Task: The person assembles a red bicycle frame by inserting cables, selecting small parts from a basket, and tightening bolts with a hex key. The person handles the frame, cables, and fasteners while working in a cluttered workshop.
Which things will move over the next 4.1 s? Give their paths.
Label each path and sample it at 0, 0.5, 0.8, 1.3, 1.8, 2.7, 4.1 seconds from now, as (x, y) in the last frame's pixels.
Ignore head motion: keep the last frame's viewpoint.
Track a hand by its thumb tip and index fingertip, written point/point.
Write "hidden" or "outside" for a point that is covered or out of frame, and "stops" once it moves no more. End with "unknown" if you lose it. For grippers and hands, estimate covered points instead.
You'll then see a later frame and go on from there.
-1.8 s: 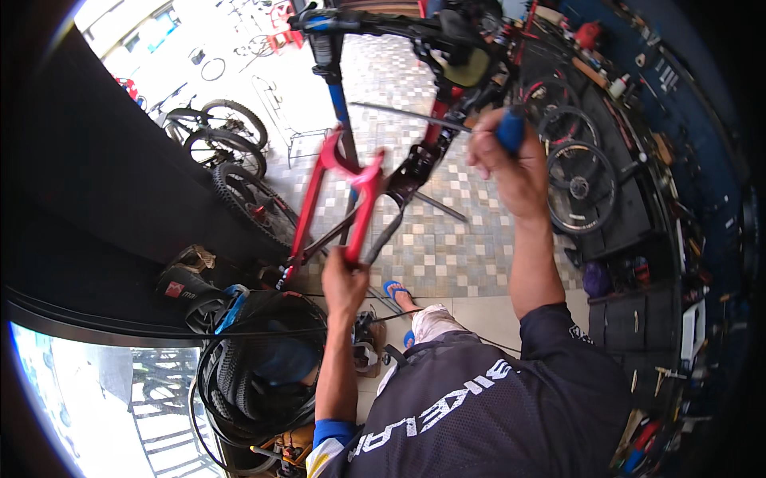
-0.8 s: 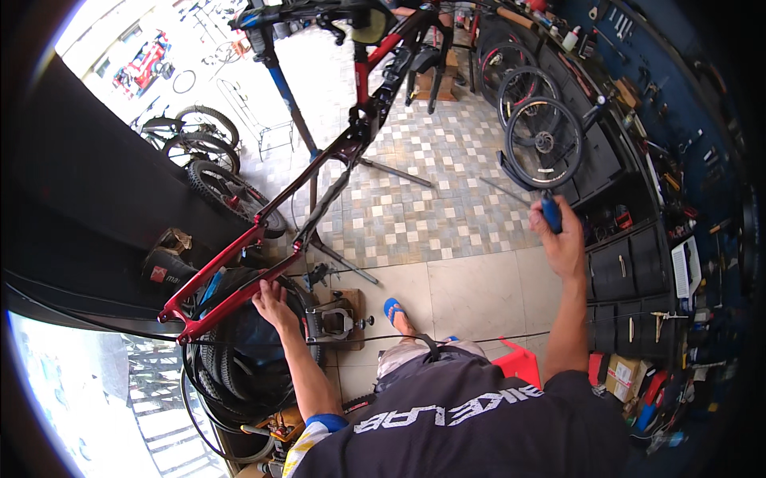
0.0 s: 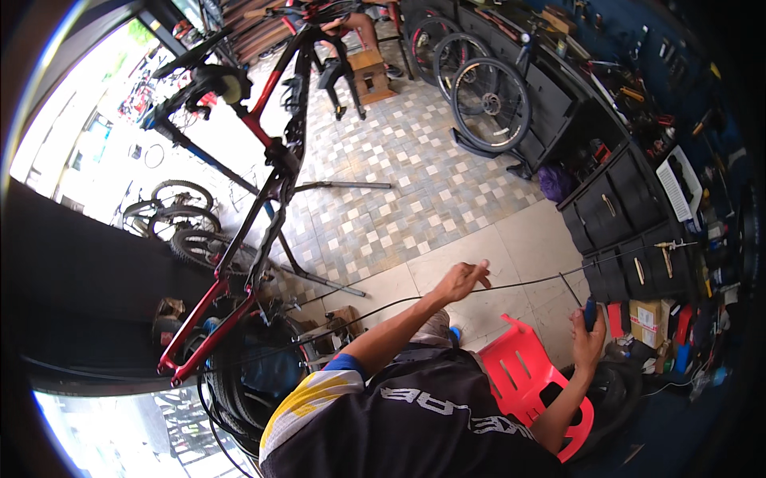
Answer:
blue-handled screwdriver: (583, 305) (571, 214) (606, 234) (668, 272) (700, 275) hidden hidden
black and gold rear shock absorber: hidden hidden hidden (707, 125) (707, 125) (707, 125) (702, 111)
left hand: (486, 264)/(489, 281) (517, 224)/(519, 241) (549, 212)/(547, 224) (625, 251)/(623, 253) (658, 232)/(650, 230) (697, 154)/(691, 135) (699, 120)/(693, 101)
right hand: (578, 309)/(581, 312) (564, 220)/(571, 226) (599, 236)/(602, 243) (662, 268)/(662, 277) (691, 275)/(696, 274) (682, 262)/(689, 254) (708, 117)/(713, 113)

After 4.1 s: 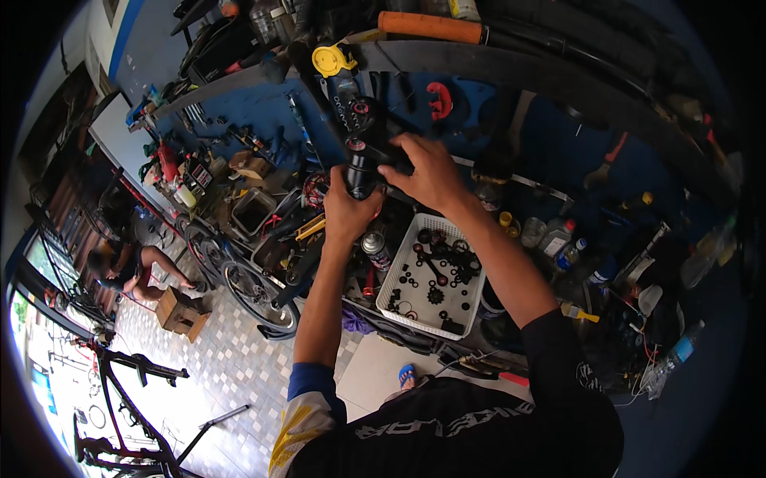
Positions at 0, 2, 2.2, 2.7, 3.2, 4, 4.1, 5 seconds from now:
black and gold rear shock absorber: (360, 183) (351, 261) (365, 291) (407, 327) (433, 343) (334, 367) (335, 366) (383, 382)
black suspension rocker link: (384, 151) (410, 134) (404, 142) (382, 148) (382, 148) hidden hidden hidden
left hand: (379, 189)/(352, 171) (358, 265)/(361, 248) (377, 299)/(375, 286) (422, 339)/(412, 325) (444, 356)/(435, 345) (306, 354)/(324, 351) (309, 350)/(327, 349) (355, 387)/(360, 387)
right hand: (385, 170)/(395, 142) (415, 154)/(416, 123) (410, 164)/(411, 128) (433, 234)/(435, 205) (434, 297)/(424, 295) (384, 393)/(377, 354) (384, 392)/(370, 363) (385, 399)/(377, 368)

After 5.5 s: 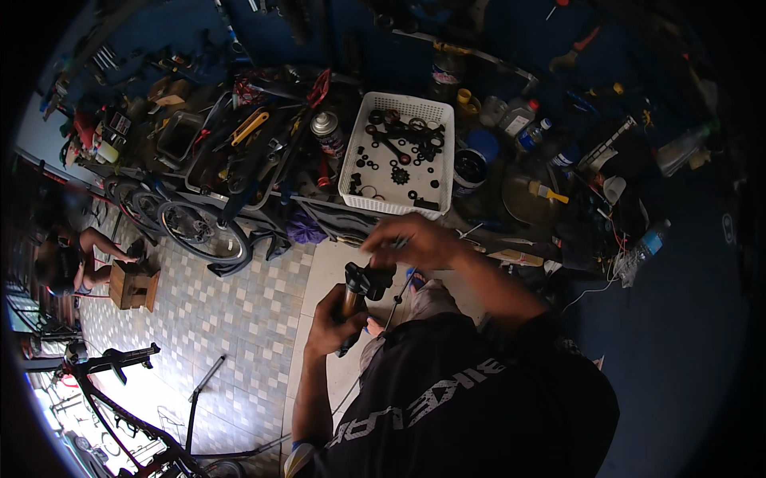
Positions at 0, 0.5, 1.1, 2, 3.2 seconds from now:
black and gold rear shock absorber: (356, 302) (336, 279) (335, 287) (348, 289) (352, 292)
left hand: (366, 317)/(360, 297) (347, 279)/(335, 262) (342, 286)/(313, 269) (347, 280)/(325, 266) (329, 291)/(303, 275)
right hand: (375, 266)/(363, 251) (431, 122)/(424, 118) (421, 133)/(415, 128) (412, 133)/(406, 128) (385, 166)/(377, 165)

